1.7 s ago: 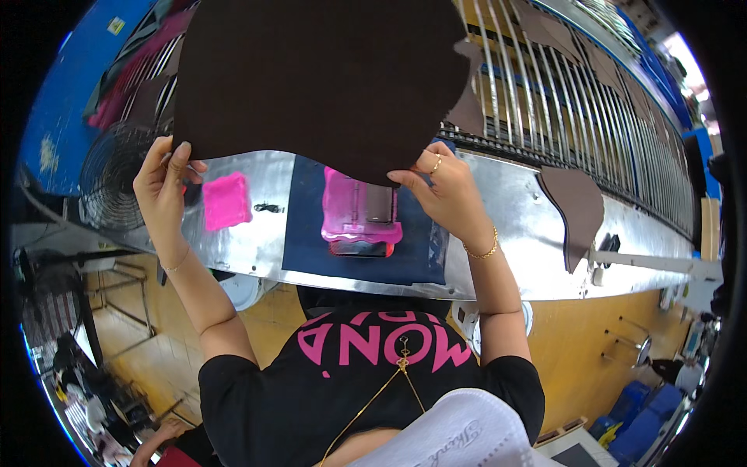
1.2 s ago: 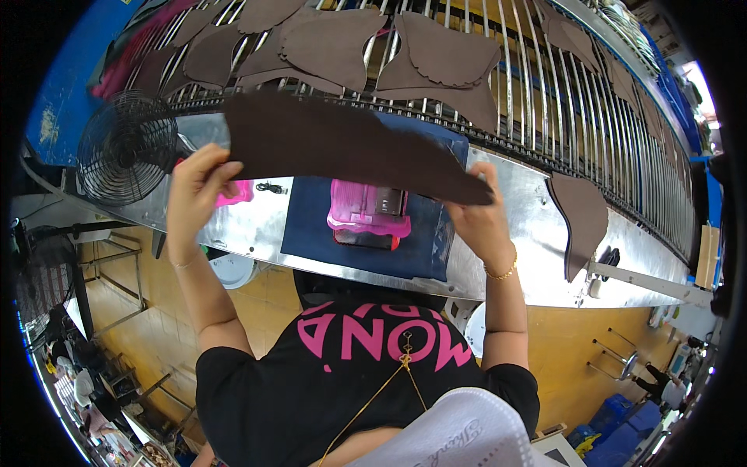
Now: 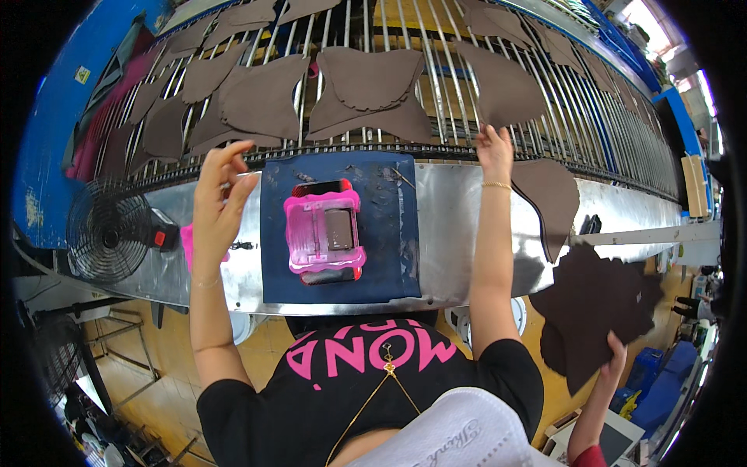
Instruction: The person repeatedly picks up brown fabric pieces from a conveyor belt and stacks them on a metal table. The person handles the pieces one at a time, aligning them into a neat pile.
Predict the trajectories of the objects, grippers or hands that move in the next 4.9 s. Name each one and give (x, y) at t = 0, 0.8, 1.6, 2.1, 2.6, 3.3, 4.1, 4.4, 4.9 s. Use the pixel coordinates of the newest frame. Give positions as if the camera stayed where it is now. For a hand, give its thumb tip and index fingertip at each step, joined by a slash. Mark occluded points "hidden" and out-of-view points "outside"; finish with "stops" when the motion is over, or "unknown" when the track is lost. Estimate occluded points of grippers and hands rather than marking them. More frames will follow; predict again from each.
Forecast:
brown fabric piece: (504, 88) (449, 90) stops
brown fabric piece: hidden (563, 239) (548, 233) (552, 228) stops
white card with rubber bands: hidden hidden (573, 231) (570, 231) (567, 230) (569, 225) (572, 218) (452, 212) (432, 212)
bunch of yellow rubber bands: hidden hidden hidden (569, 227) (569, 227) (569, 227) (569, 227) (569, 227) (552, 229)
left hand: (255, 177)/(249, 145) (238, 181)/(232, 153) (250, 222)/(241, 187) (445, 298)/(450, 280) (500, 281)/(501, 257) (484, 276)/(487, 253) (484, 281)/(490, 257) stops
right hand: (488, 126)/(494, 122) (511, 205)/(516, 203) (561, 254)/(568, 251) (548, 232)/(550, 222) (535, 218)/(541, 217) (548, 213)/(552, 215) (574, 213)/(580, 192) (469, 204)/(479, 171) (541, 231)/(562, 219)

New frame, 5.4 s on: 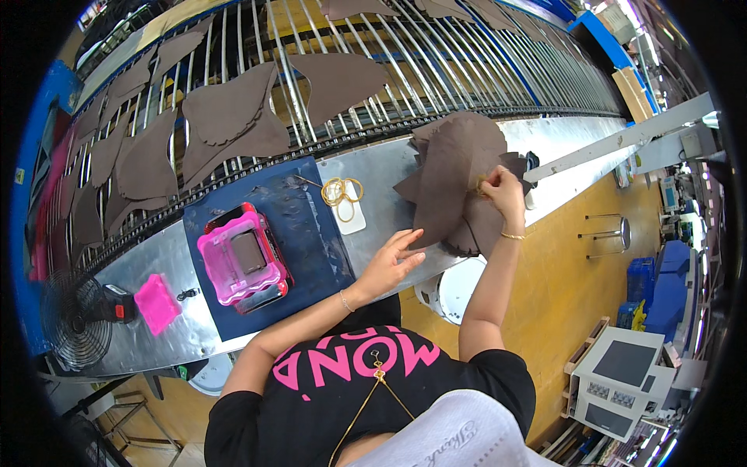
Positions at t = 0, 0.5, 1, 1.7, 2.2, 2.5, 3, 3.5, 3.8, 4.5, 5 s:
brown fabric piece: (449, 181) (449, 181) (470, 195) (310, 95) (140, 210) (190, 238) (397, 201) (351, 133) (198, 72) (161, 108) (150, 110)
brown fabric piece: hidden hidden hidden hidden (454, 193) (454, 193) (454, 193) (454, 193) (454, 193) (456, 179) (475, 191)
bunch of yellow rubber bands: (483, 186) (351, 192) (346, 196) stops
left hand: (420, 256)/(420, 230) (427, 265)/(430, 237) (436, 295)/(445, 278) (172, 237)/(157, 203) (99, 297)/(98, 288) (151, 303)/(153, 300) (267, 255)/(266, 243) (284, 128)/(282, 103) (179, 105)/(184, 108) (146, 128)/(157, 133) (117, 171)/(125, 171)
right hand: (485, 181)/(492, 182) (397, 192)/(405, 167) (485, 228)/(509, 216) (421, 137)/(432, 110) (243, 240)/(246, 229) (299, 230)/(286, 222) (459, 207)/(460, 208) (473, 99)/(467, 80) (490, 83)/(491, 67) (505, 163)/(507, 159) (502, 177)/(503, 162)

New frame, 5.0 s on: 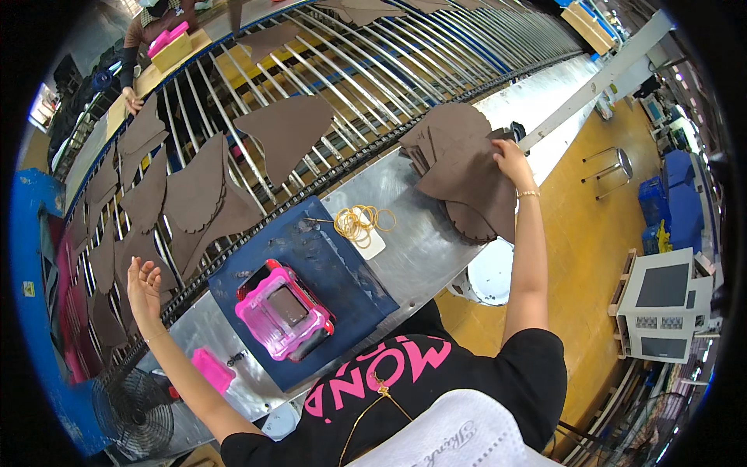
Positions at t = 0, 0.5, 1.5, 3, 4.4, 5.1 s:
brown fabric piece: (476, 177) (480, 170) (233, 189) (297, 125) (272, 165) (272, 165)
stack of brown fabric pieces: (473, 193) (473, 193) (473, 193) (473, 193) (477, 209) (482, 206)
left hand: (132, 260)/(139, 257) (162, 263)/(160, 247) (139, 307)/(136, 286) (234, 301)/(207, 276) (194, 356)/(168, 340) (203, 354)/(181, 337)
right hand: (497, 156)/(494, 141) (504, 129)/(495, 118) (315, 231)/(311, 217) (380, 117)/(377, 107) (501, 178)/(484, 163) (469, 187)/(454, 161)

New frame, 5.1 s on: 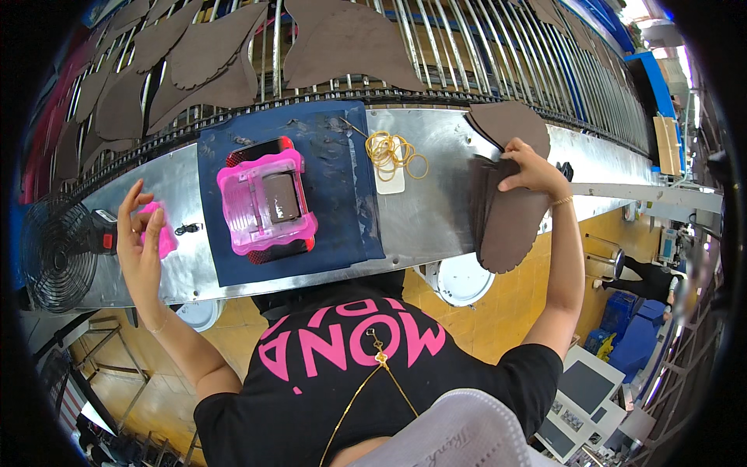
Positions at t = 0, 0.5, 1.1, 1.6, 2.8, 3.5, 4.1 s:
brown fabric piece: hidden hidden (520, 137) (523, 136) (245, 131) (509, 137) outside
stack of brown fabric pieces: (511, 212) (566, 201) (508, 152) stops
left hand: (156, 210)/(141, 181) (167, 190)/(159, 162) (155, 205)/(150, 181) (164, 207)/(158, 182) (134, 236)/(134, 230) (364, 175)/(382, 100) (334, 10)/outside
right hand: (505, 188)/(505, 157) (619, 201)/(626, 196) (542, 201)/(548, 204) (534, 184)/(543, 187) (333, 179)/(329, 172) (573, 196)/(574, 188) (604, 124)/(608, 111)

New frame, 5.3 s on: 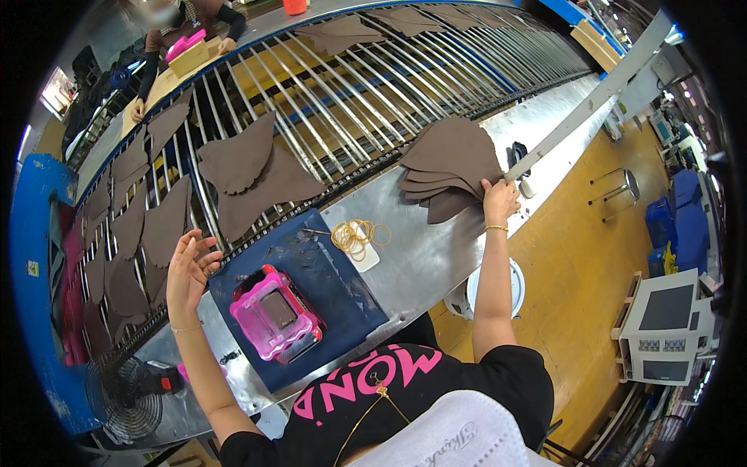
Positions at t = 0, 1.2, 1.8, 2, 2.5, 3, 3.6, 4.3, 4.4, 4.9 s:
brown fabric piece: (458, 149) (198, 265) (367, 251) (426, 179) (339, 195) (262, 154) (252, 170) (222, 187) stops
brown fabric piece: hidden (430, 177) (430, 177) (430, 177) (430, 177) (430, 177) (464, 157) (432, 126) (391, 96) (187, 256)
left hand: (190, 240)/(198, 232) (164, 376)/(157, 365) (264, 309)/(261, 301) (308, 292)/(295, 258) (285, 208)/(284, 198) (223, 179)/(220, 170) (208, 185)/(200, 182) (231, 237)/(225, 215) (236, 234)/(222, 206) (137, 350)/(135, 340)
right hand: (485, 181)/(501, 183) (287, 294)/(286, 289) (417, 243)/(413, 234) (484, 194)/(481, 186) (415, 124)/(408, 113) (469, 136)/(467, 120) (498, 182)/(510, 174) (486, 152)/(487, 143) (461, 150)/(462, 138) (273, 285)/(266, 272)

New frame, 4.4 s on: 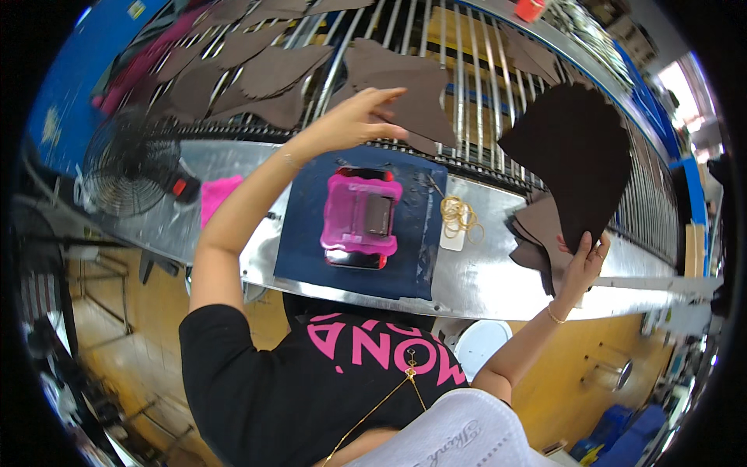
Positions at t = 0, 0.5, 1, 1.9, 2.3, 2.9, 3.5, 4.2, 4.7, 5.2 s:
brown fabric piece: (574, 152) (359, 100) (403, 204) (491, 165) (332, 18) (327, 36) (319, 35) (319, 35) (319, 35) hidden
brown fabric piece: hidden (551, 231) (551, 231) (551, 231) (544, 210) (555, 216) (551, 226) (553, 228) (535, 130) (323, 114)
left hand: (396, 127)/(398, 97) (208, 129)/(212, 120) (305, 187)/(308, 183) (444, 117)/(440, 115) (311, 48)/(300, 47) (300, 50)/(303, 56) (265, 119)/(271, 117) (295, 128)/(302, 125) (360, 137)/(359, 116) (188, 147)/(187, 140)
right hand: (584, 230)/(588, 223) (392, 193)/(397, 178) (455, 235)/(450, 225) (601, 199)/(610, 176) (563, 196)/(564, 190) (563, 229)/(566, 226) (556, 259)/(565, 270) (559, 264)/(570, 270) (555, 208)/(557, 194) (379, 200)/(383, 193)

